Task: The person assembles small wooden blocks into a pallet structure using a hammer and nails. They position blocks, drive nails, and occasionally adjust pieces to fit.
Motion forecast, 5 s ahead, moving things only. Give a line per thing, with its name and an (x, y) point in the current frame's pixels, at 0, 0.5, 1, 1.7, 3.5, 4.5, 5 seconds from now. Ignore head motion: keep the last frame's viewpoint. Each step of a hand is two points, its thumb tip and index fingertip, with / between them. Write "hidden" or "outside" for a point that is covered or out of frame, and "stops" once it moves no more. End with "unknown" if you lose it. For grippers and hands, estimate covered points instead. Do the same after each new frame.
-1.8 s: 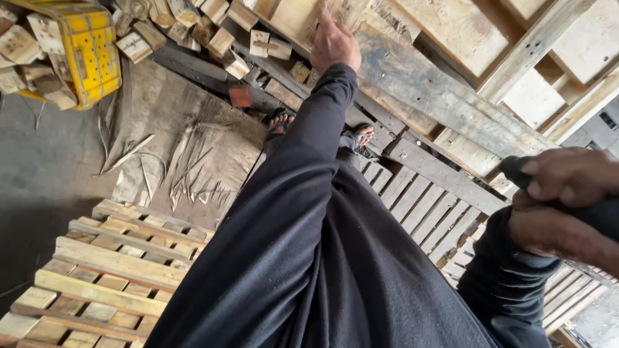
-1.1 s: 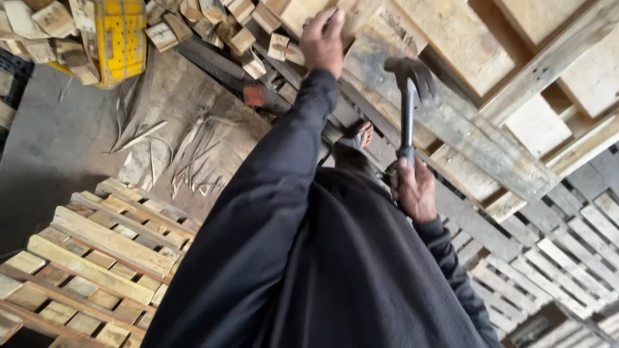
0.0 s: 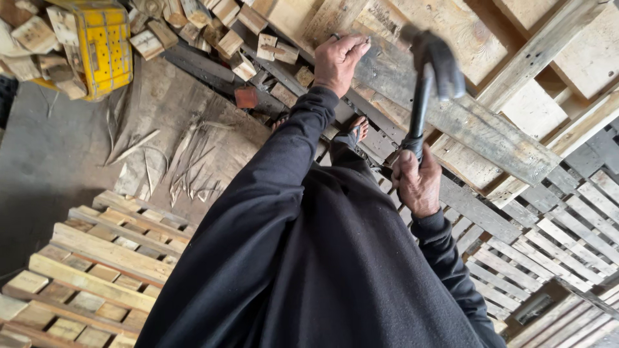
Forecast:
claw hammer with black grip: (422, 104) (553, 112) (604, 160) (399, 101) (439, 1) stops
grey plank with three blocks attached: (453, 114) (453, 114) (453, 114) (453, 114) (402, 56) (246, 87) (151, 238)
left hand: (368, 39)/(368, 34) (333, 8)/(332, 1) (319, 21)/(312, 23) (316, 29)/(314, 32) (318, 50)/(301, 49) (217, 219)/(215, 212) (157, 336)/(172, 302)
right hand: (405, 156)/(401, 153) (480, 154)/(448, 144) (590, 177)/(536, 124) (424, 135)/(412, 126) (440, 63)/(446, 52) (274, 133)/(286, 123) (161, 228)/(145, 218)

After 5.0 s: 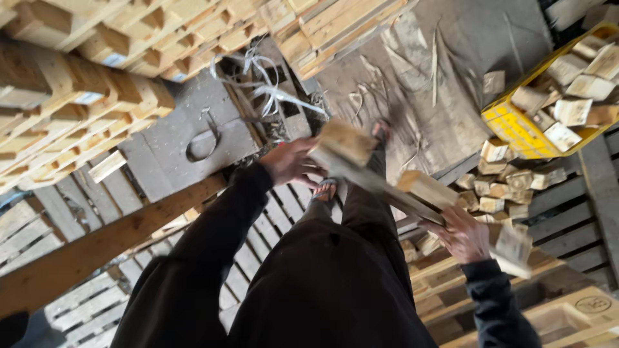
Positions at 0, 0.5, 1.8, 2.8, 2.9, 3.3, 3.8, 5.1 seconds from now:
grey plank with three blocks attached: (418, 201) (377, 18) outside stops
left hand: (317, 138)/(328, 150) (298, 81)/(276, 66) (276, 34)/(255, 28) (366, 105)/(356, 97) (378, 123)/(369, 111) (385, 288)/(391, 293) outside (432, 247)/(434, 239)
right hand: (425, 225)/(444, 221) (395, 38)/(400, 27) outside (376, 87)/(379, 89) (388, 103)/(389, 106) (392, 208)/(389, 208) (384, 288)/(377, 286) (436, 258)/(429, 251)

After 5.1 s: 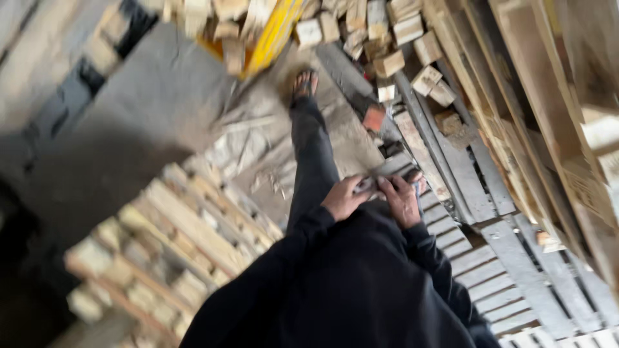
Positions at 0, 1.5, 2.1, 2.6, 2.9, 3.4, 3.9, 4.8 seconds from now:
dark weathered wooden block: hidden hidden (337, 39) (337, 39) (337, 39) (337, 39) (338, 45) (341, 56)
yellowish wooden block: hidden (352, 22) (499, 156) outside stops
pale whitish wooden block: hidden (373, 50) (505, 196) outside hidden hidden hidden hidden
left hand: (369, 193)/(365, 174) (340, 17)/(340, 15) (452, 187)/(466, 143) (579, 204)/outside (379, 157)/(385, 143) (335, 64)/(339, 37) unknown
right hand: (384, 181)/(379, 181) (375, 47)/(378, 53) (485, 229)/(481, 210) outside outside (311, 99)/(311, 97) (326, 93)/(324, 92) (330, 97)/(326, 98)

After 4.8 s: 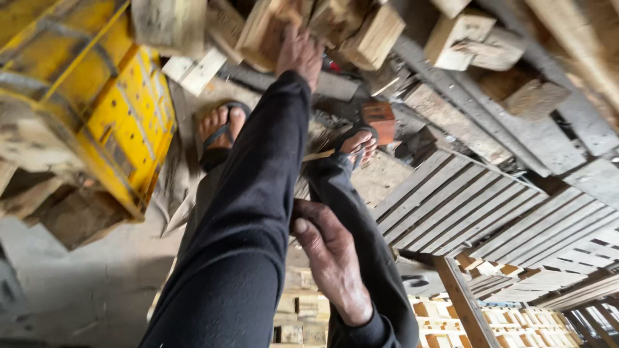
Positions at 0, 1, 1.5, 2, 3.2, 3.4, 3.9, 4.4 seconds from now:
dark weathered wooden block: (271, 32) (412, 315) outside hidden outside outside outside outside
left hand: (312, 66)/(316, 45) outside/(380, 255) unknown
right hand: (300, 222)/(291, 203) (467, 342)/(446, 283) outside outside outside outside outside outside

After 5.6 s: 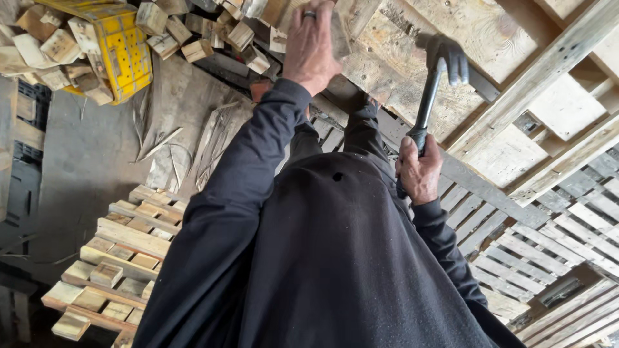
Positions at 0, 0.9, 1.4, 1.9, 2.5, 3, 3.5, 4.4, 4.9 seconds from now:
claw hammer with black grip: (427, 104) outside outside (541, 23) (590, 134) (495, 133) (425, 141) (492, 80) (477, 88)
dark weathered wooden block: (329, 35) outside outside outside (375, 78) (379, 76) (380, 78) outside outside
pale whitish wooden block: hidden hidden hidden hidden hidden hidden hidden outside (379, 28)
right hand: (408, 138)/(411, 143) (541, 115)/(545, 88) (444, 74)/(448, 75) (449, 92)/(450, 97) (526, 182)/(503, 168) (457, 186)/(454, 171) (416, 160)/(416, 159) (451, 116)/(443, 132) (440, 115)/(435, 128)

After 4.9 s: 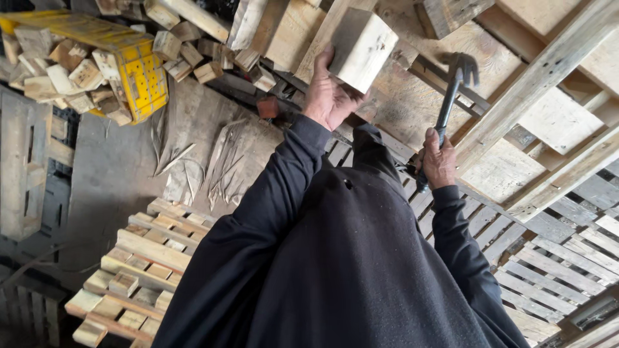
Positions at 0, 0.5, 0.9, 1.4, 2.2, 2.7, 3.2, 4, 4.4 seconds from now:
claw hammer with black grip: (447, 108) (444, 110) (443, 112) (443, 106) (451, 131) (407, 136) (415, 117) (410, 125) (564, 98)
yellowish wooden block: hidden outside outside (334, 29) (373, 76) (382, 82) (387, 78) (383, 80) (367, 72)
pale whitish wooden block: (363, 49) outside outside outside hidden hidden hidden hidden hidden
left hand: (334, 48)/(358, 55) outside outside outside (369, 104)/(349, 59) (372, 112)/(354, 63) (380, 112)/(359, 60) (369, 114)/(354, 68) (348, 98)/(325, 49)
right hand: (430, 130)/(428, 142) (428, 131)/(425, 141) (426, 130)/(424, 141) (425, 127)/(423, 139) (429, 161)/(425, 167) (411, 158)/(420, 170) (419, 142)/(424, 147) (409, 156)/(409, 166) (534, 137)/(541, 146)

